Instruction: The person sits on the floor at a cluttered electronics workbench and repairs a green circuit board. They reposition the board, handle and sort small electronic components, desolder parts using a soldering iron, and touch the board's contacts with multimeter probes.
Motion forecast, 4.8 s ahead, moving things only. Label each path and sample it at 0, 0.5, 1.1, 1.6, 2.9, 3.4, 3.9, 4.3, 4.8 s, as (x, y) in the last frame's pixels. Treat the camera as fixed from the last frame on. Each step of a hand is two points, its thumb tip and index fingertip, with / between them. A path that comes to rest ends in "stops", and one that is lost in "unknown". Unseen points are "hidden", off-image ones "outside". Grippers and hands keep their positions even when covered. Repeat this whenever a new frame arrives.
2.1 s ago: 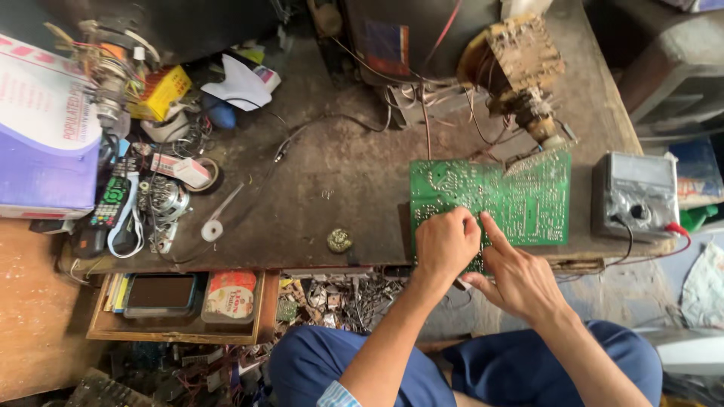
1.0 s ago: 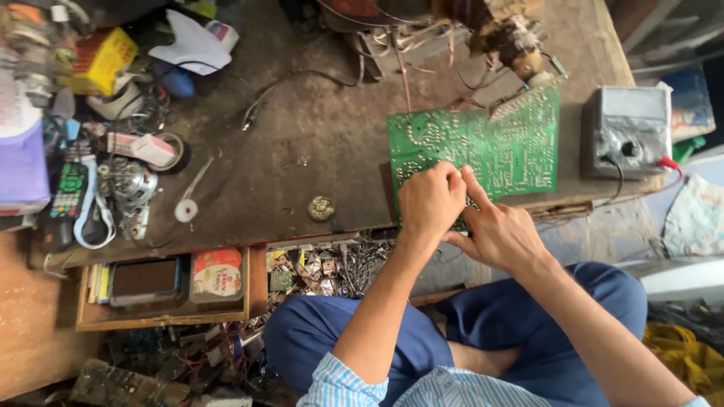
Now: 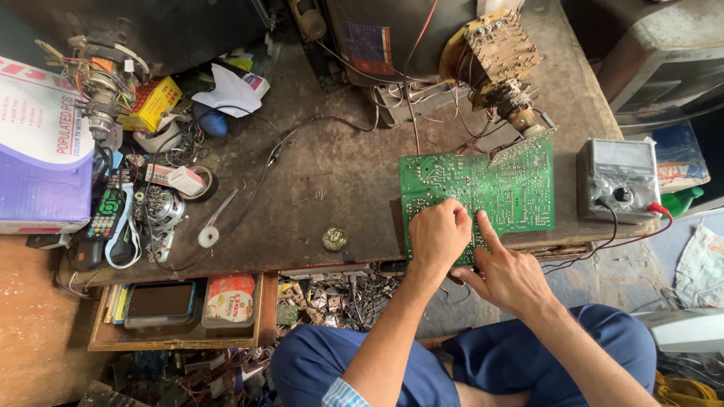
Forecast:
left hand: (462, 210)/(460, 214) (463, 210)/(461, 213) (423, 261)/(420, 258) (324, 286)/(322, 287) (320, 343)/(307, 338) (310, 345)/(291, 340) (306, 346)/(287, 342) (310, 346)/(290, 341) (348, 406)/(314, 389)
right hand: (456, 273)/(487, 263) (461, 272)/(489, 263) (497, 286)/(511, 275) (609, 309)/(611, 314) (611, 323)/(623, 322) outside outside (567, 380)/(589, 340) outside/(589, 385)

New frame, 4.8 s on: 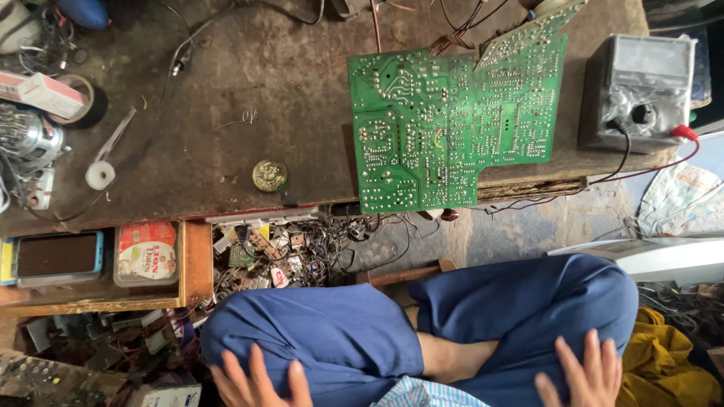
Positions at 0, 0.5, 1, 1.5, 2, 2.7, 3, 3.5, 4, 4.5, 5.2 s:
wooden tool drawer with knob: (481, 199) (481, 199) (481, 199) (462, 203) (474, 220) (464, 230) stops
yellow-handled brush: hidden hidden hidden hidden (508, 212) (508, 212) (483, 204) (505, 204) (562, 220) (510, 167) (480, 192)
left hand: (298, 363)/(257, 349) (343, 400)/(320, 382) (378, 304)/(371, 291) (421, 391)/(418, 381) (492, 396)/(488, 383) (440, 347)/(440, 334) (334, 238)/(333, 228) (356, 130)/(357, 130) (359, 149)/(353, 117) (356, 158)/(345, 114) (354, 159)/(346, 116)
right hand: (539, 359)/(555, 330) (525, 368)/(515, 356) (455, 239)/(444, 212) (441, 242)/(439, 227) (445, 287)/(442, 266) (442, 295)/(443, 266) (501, 224)/(501, 213) (528, 206)/(521, 196) (561, 244)/(568, 235) (513, 203)/(521, 181) (508, 216)/(501, 203)

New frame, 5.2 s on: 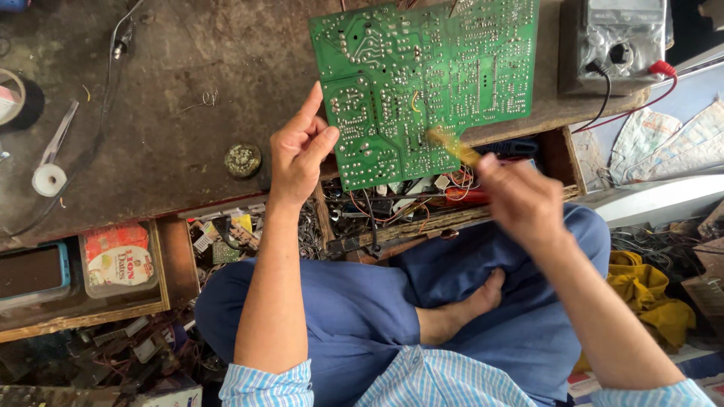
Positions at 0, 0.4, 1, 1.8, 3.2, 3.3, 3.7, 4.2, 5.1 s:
yellow-handled brush: (464, 153) (510, 100) (507, 114) (487, 137) (508, 153) stops
left hand: (334, 131)/(320, 86) (335, 129)/(318, 82) (338, 128)/(322, 80) (340, 128)/(322, 78) (338, 133)/(319, 91) (339, 133)/(319, 88) (345, 125)/(327, 79) stops
right hand: (493, 173)/(486, 161) (518, 141)/(519, 122) (512, 145)/(507, 154) (499, 170)/(496, 151) (430, 250)/(435, 210) (430, 241)/(434, 203) (437, 227)/(426, 217) (416, 191)/(417, 182) (430, 236)/(425, 212)

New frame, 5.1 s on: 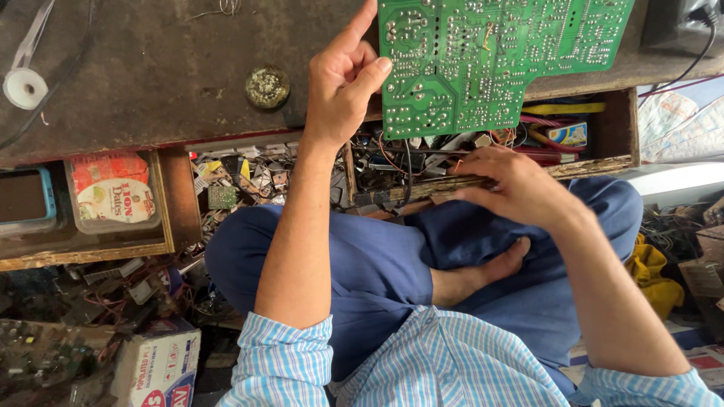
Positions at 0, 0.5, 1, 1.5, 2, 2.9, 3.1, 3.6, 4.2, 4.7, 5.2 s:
thin metal screwdriver with yellow grip: hidden (586, 175) hidden hidden hidden (523, 247) (520, 236) (499, 207) (493, 189) (497, 193) (534, 203)
small circuit piece with metal connector: hidden hidden hidden hidden (465, 153) (469, 149) (461, 150) (462, 156) (464, 157) (465, 161) (458, 172)
left hand: (389, 61)/(374, 2) (389, 59)/outside (392, 56)/outside (394, 57)/outside (375, 55)/(351, 9) (459, 151)/(474, 132) (452, 152)/(466, 132) (452, 159)/(467, 137) (457, 163)/(466, 138) (458, 164)/(462, 140) (447, 165)/(453, 162)
right hand: (459, 196)/(456, 170) (569, 174)/(572, 168) (431, 147)/(430, 132) (433, 155)/(440, 141) (482, 162)/(492, 146) (548, 205)/(509, 222) (554, 209)/(518, 223) (499, 214)/(507, 208) (494, 190)/(499, 188) (499, 194)/(500, 187) (544, 204)/(548, 198)

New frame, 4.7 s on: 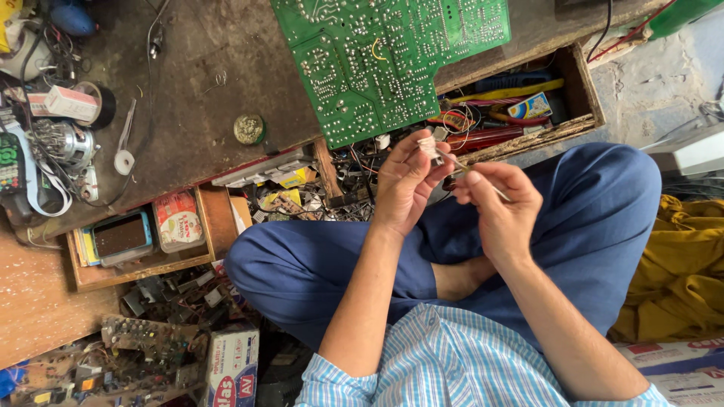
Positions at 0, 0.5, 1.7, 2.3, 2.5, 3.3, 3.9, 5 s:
thin metal screwdriver with yellow grip: (474, 175) (504, 178) (496, 175) (495, 186) (494, 188) hidden hidden (519, 199)
small circuit piece with metal connector: (431, 150) (430, 162) (442, 162) (450, 163) (450, 164) (446, 170) (456, 180) (438, 165)
left hand: (422, 155)/(426, 132) (417, 157)/(424, 154) (435, 163)/(440, 145) (434, 162)/(443, 155) (433, 164)/(442, 155) (428, 162)/(439, 163) (436, 169)/(446, 174) (434, 168)/(442, 140)
right hand: (476, 176)/(477, 170) (513, 177)/(518, 170) (480, 173)/(502, 171) (487, 184)/(509, 183) (483, 188)/(507, 186) (482, 184)/(483, 159) (455, 194)/(465, 180) (556, 171)/(507, 197)

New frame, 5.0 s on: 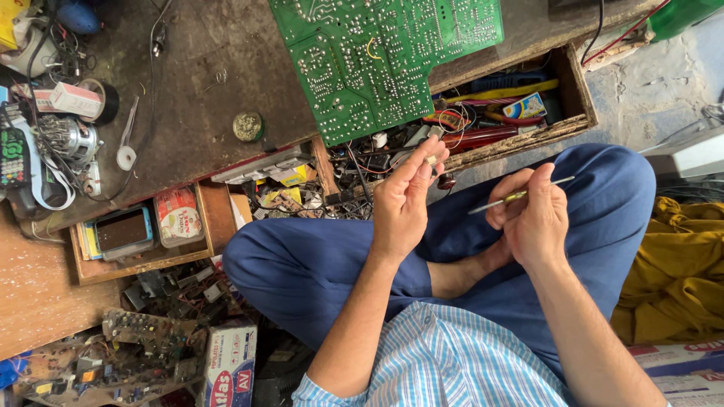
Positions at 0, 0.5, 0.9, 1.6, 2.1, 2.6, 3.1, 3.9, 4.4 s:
thin metal screwdriver with yellow grip: (515, 197) (496, 189) (509, 179) (499, 200) (503, 195) (512, 181) (506, 188) (492, 192) (494, 184)
small circuit piece with metal connector: (432, 162) (439, 169) (448, 176) (441, 183) (436, 180) (420, 172) (423, 177) (438, 183) (445, 178)
left hand: (428, 164)/(436, 137) (436, 172)/(439, 156) (453, 192)/(439, 154) (452, 190)/(438, 157) (444, 187)/(423, 151) (419, 177)/(420, 151) (419, 176)/(423, 161) (428, 183)/(435, 172) (435, 182)/(440, 172)
right hand: (552, 168)/(503, 195) (453, 184)/(453, 167) (470, 175)/(461, 175) (518, 165)/(475, 190) (526, 160)/(493, 192) (493, 183)/(505, 173) (489, 185)/(504, 178) (481, 195)/(499, 190) (479, 196)/(476, 191)

